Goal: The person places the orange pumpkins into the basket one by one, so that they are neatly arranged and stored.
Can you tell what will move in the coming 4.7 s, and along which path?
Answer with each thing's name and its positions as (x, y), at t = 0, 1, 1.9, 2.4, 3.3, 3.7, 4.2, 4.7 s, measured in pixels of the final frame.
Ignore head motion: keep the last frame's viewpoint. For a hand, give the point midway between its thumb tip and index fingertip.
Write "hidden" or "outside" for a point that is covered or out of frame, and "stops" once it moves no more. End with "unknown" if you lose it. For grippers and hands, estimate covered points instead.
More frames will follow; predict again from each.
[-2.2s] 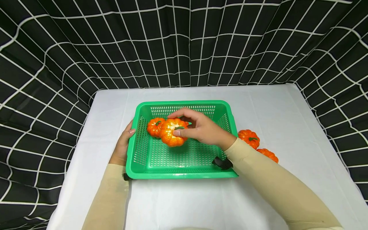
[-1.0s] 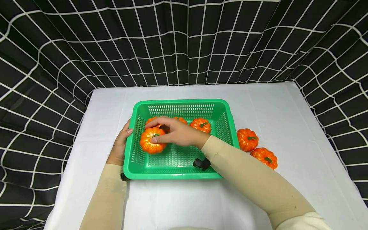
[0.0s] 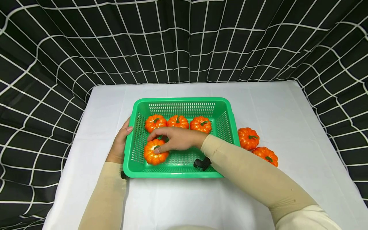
right hand: (154, 147) (160, 151) (157, 143) (159, 135) (162, 127) (163, 125) (170, 112) (181, 99)

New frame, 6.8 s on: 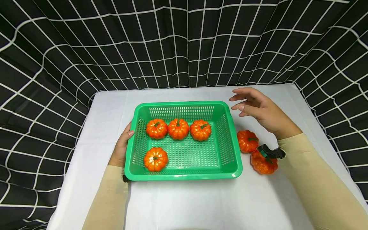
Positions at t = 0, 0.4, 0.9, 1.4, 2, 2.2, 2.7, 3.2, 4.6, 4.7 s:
small orange pumpkin: (247, 141) (247, 141) (247, 141) (247, 141) (247, 141) (247, 141) (248, 141) (250, 139) (256, 129) (255, 129)
right hand: (239, 99) (247, 103) (250, 116) (252, 127) (250, 138) (250, 138) (250, 136) (253, 134) (261, 124) (260, 123)

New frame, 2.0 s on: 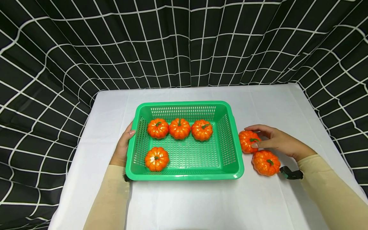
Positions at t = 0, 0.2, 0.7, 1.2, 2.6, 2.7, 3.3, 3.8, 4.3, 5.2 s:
small orange pumpkin: (250, 142) (250, 142) (250, 141) (253, 139) (258, 129) (257, 129) (254, 128) (251, 128) (248, 128) (234, 135)
right hand: (253, 138) (252, 138) (252, 137) (255, 135) (263, 124) (263, 124) (260, 122) (256, 122) (254, 123) (239, 130)

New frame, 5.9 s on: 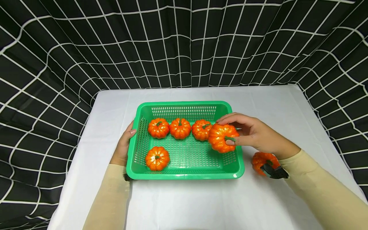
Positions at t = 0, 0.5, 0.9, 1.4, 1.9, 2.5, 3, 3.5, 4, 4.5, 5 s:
small orange pumpkin: (224, 138) (214, 138) (204, 137) (191, 141) (183, 141) (179, 143) (181, 150) (183, 157) (182, 157) stops
right hand: (227, 134) (218, 134) (209, 134) (194, 137) (183, 138) (179, 140) (180, 148) (183, 154) (186, 154) (185, 154) (184, 148)

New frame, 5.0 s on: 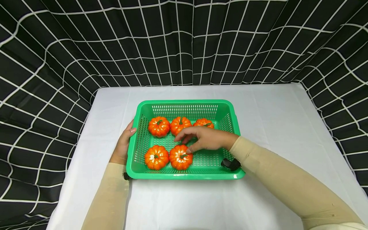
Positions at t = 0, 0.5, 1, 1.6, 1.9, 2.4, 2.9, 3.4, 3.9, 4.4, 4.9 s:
right hand: (185, 147) (185, 145) (186, 135) (186, 126) (186, 127) (193, 121) (204, 118) (217, 116) (230, 115) (244, 115) (259, 117)

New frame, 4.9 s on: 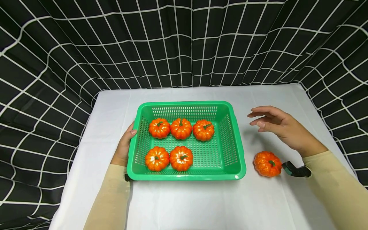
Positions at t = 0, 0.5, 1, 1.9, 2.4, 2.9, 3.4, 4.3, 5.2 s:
small orange pumpkin: (267, 164) (267, 164) (267, 164) (269, 165) (269, 165) (271, 162) (270, 159) (269, 151) (264, 142)
right hand: (258, 118) (271, 126) (269, 145) (267, 159) (268, 160) (270, 155) (271, 151) (272, 145) (269, 134)

